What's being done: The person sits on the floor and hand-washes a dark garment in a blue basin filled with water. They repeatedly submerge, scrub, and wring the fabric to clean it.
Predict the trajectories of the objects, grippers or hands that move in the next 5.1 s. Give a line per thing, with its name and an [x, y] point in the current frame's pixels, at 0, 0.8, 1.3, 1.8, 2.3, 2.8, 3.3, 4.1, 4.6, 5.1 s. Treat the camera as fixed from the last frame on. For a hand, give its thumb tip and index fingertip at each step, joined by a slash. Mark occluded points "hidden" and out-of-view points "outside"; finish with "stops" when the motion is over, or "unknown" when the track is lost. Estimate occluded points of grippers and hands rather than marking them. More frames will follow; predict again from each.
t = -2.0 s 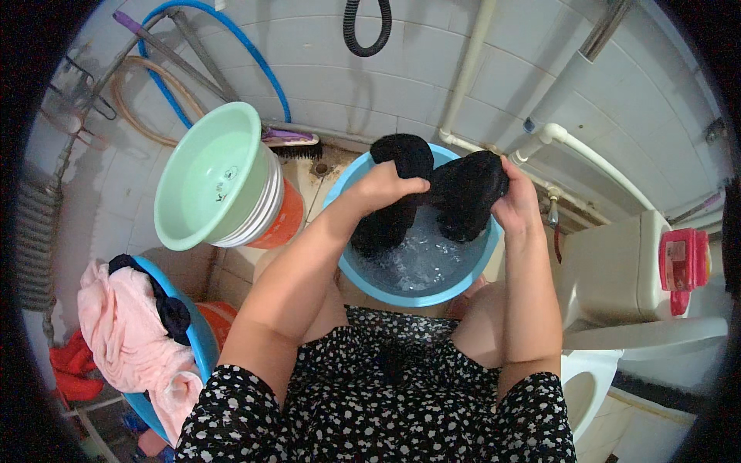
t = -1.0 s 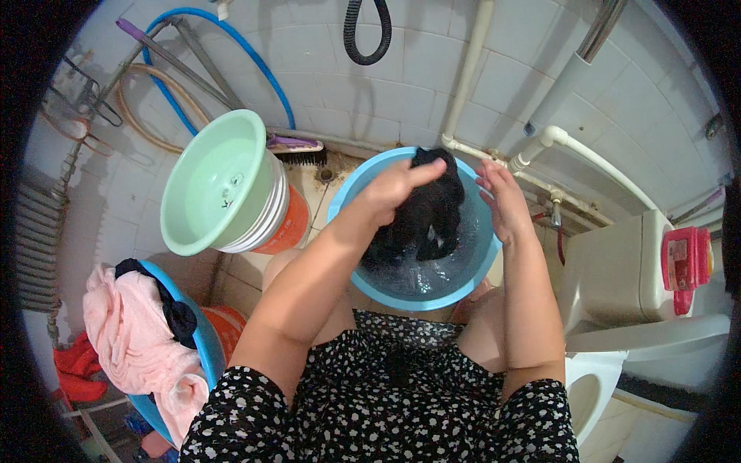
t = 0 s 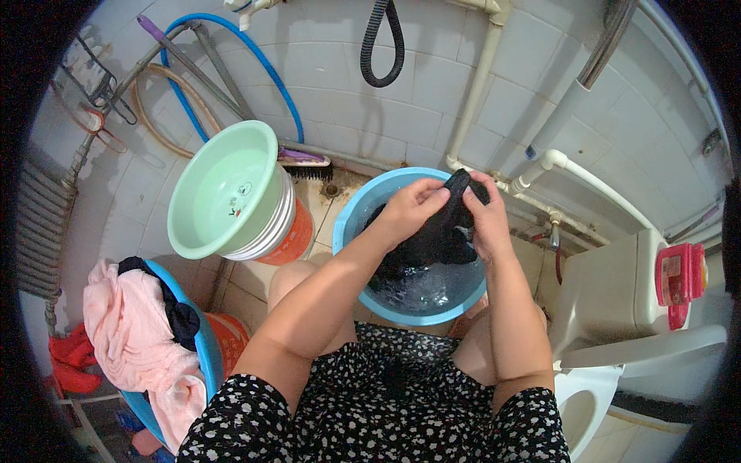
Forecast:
black garment with grey trim: [438, 229] [419, 221] [422, 213] [403, 211] [406, 226] [436, 229] [404, 246] [418, 235] [437, 222] [404, 265]
left hand: [445, 192]/[447, 190] [419, 169]/[425, 167] [393, 150]/[390, 143] [362, 152]/[364, 136] [421, 186]/[419, 178] [427, 229]/[427, 205] [401, 157]/[414, 175] [413, 151]/[417, 177] [432, 196]/[435, 192] [408, 170]/[426, 186]
right hand: [463, 189]/[467, 175] [466, 185]/[460, 172] [482, 183]/[473, 178] [434, 260]/[444, 230] [430, 219]/[426, 205] [485, 183]/[473, 178] [409, 223]/[416, 224] [446, 199]/[431, 215] [489, 184]/[486, 175] [399, 225]/[409, 228]

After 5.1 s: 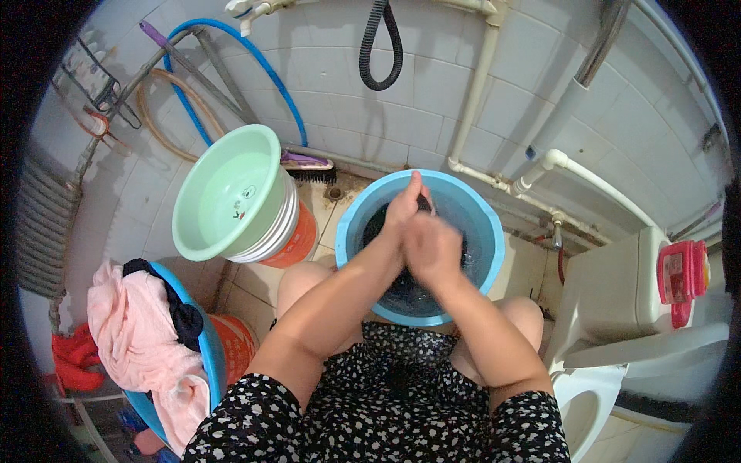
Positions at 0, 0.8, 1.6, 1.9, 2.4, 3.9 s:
black garment with grey trim: [408, 266] [451, 243] [451, 244] [430, 239] [434, 249] [414, 228]
left hand: [411, 172]/[429, 187] [443, 197]/[456, 200] [448, 198]/[456, 212] [420, 179]/[426, 194] [428, 192]/[441, 204] [411, 165]/[420, 173]
right hand: [402, 226]/[412, 229] [456, 180]/[456, 198] [460, 186]/[461, 200] [450, 202]/[443, 210] [465, 202]/[459, 212] [404, 230]/[422, 219]

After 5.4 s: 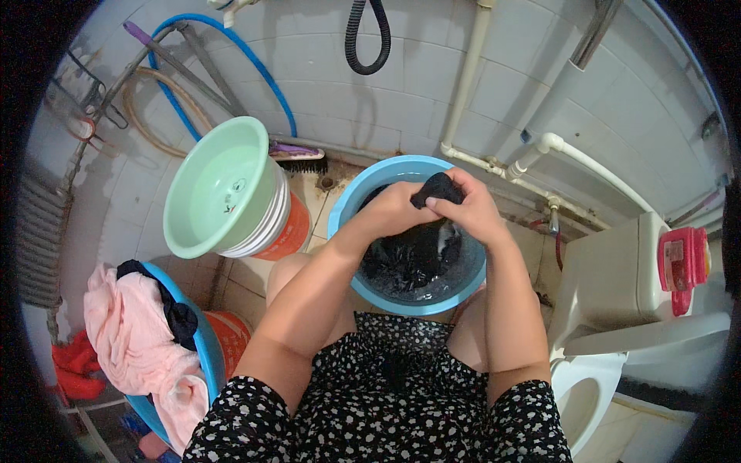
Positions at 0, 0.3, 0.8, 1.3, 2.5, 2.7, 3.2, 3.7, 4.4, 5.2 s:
black garment with grey trim: [419, 237] [390, 221] [382, 212] [412, 203] [421, 232] [424, 228] [412, 204] [392, 227] [412, 233] [435, 237]
left hand: [440, 216]/[439, 195] [378, 198]/[392, 187] [317, 147]/[328, 140] [352, 165]/[352, 157] [410, 192]/[409, 188] [393, 168]/[414, 174] [402, 182]/[420, 184] [387, 151]/[401, 163] [397, 229]/[398, 209] [419, 193]/[435, 195]
right hand: [431, 202]/[433, 186] [440, 243]/[423, 215] [439, 228]/[449, 220] [491, 192]/[500, 181] [456, 193]/[440, 199] [452, 184]/[434, 189] [409, 191]/[417, 186] [396, 211]/[405, 198] [432, 234]/[437, 208] [432, 190]/[437, 199]

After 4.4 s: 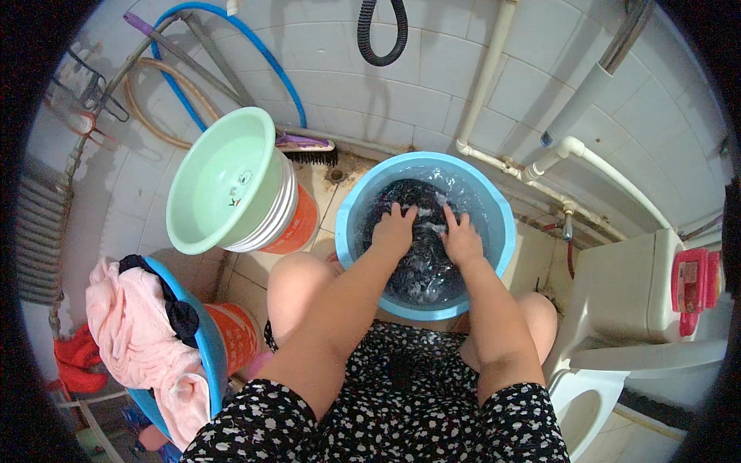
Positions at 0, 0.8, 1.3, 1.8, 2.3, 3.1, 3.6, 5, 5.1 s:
black garment with grey trim: [424, 231] [448, 240] [450, 236] [423, 222] [392, 206] [411, 195] [414, 200] [424, 222] [425, 234]
left hand: [408, 227]/[410, 206] [433, 193]/[449, 195] [470, 197]/[456, 184] [417, 169]/[421, 171] [349, 141]/[380, 142] [334, 128]/[354, 129] [357, 133]/[374, 138] [415, 167]/[428, 178] [424, 176]/[433, 184]
right hand: [444, 233]/[450, 207] [447, 191]/[451, 200] [474, 172]/[472, 182] [453, 230]/[458, 207] [446, 221]/[451, 180] [493, 175]/[486, 169] [472, 207]/[480, 178] [428, 191]/[434, 185] [440, 182]/[448, 179]

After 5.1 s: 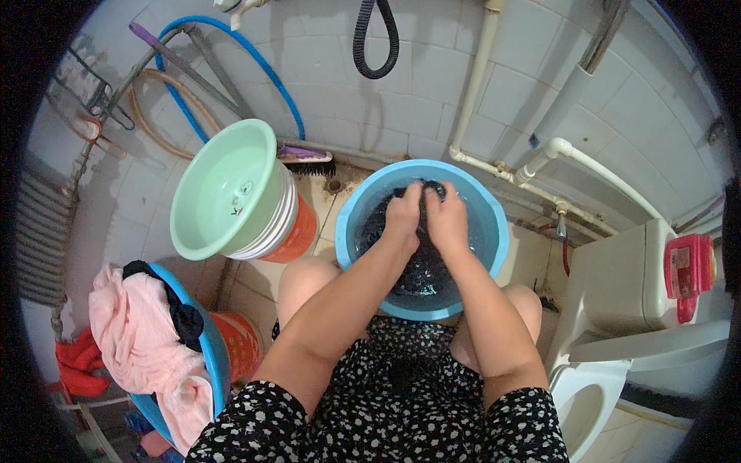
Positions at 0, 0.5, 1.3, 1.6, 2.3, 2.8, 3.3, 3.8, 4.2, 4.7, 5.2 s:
black garment with grey trim: [421, 237] [420, 234] [419, 237] [426, 235] [421, 245] [423, 247] [420, 247] [414, 219] [424, 239] [424, 242] [428, 229]
left hand: [419, 182]/[427, 190] [409, 221]/[400, 208] [411, 242]/[407, 229] [420, 191]/[419, 183] [396, 241]/[402, 217] [403, 253]/[410, 231] [395, 228]/[393, 220] [394, 179]/[397, 168] [408, 265]/[418, 238] [409, 262]/[419, 244] [401, 169]/[407, 177]
right hand: [434, 187]/[442, 184] [444, 223]/[446, 202] [433, 245]/[431, 234] [456, 213]/[455, 192] [446, 250]/[444, 214] [431, 266]/[429, 240] [446, 239]/[436, 227] [479, 202]/[480, 185] [426, 277]/[428, 241] [434, 279]/[426, 262] [487, 199]/[479, 180]

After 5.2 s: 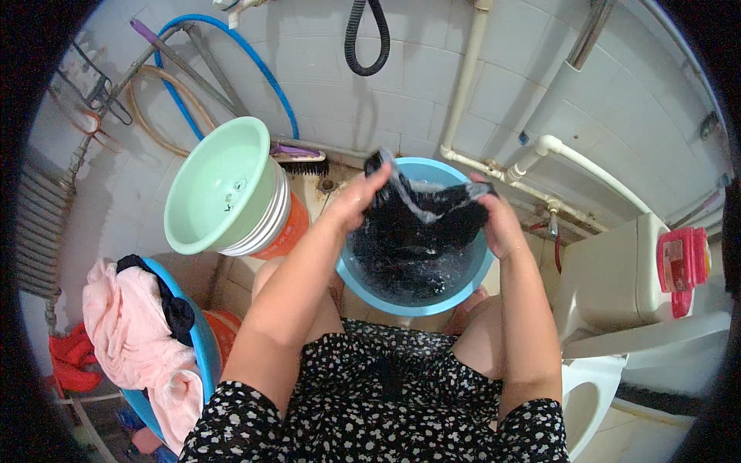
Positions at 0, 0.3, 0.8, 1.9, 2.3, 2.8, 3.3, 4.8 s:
black garment with grey trim: [417, 226] [416, 211] [425, 234] [421, 198] [426, 198] [394, 201] [397, 201] [408, 232]
left hand: [389, 166]/[397, 174] [384, 148]/[414, 163] [421, 186]/[435, 191] [358, 159]/[361, 156] [356, 144]/[366, 147] [308, 127]/[321, 129] [331, 136]/[337, 134] [388, 156]/[416, 166]
right hand: [475, 196]/[467, 177] [465, 188]/[457, 162] [425, 177]/[440, 191] [501, 181]/[493, 172] [513, 172]/[506, 170] [478, 222]/[477, 208] [481, 202]/[486, 192] [431, 206]/[425, 191]

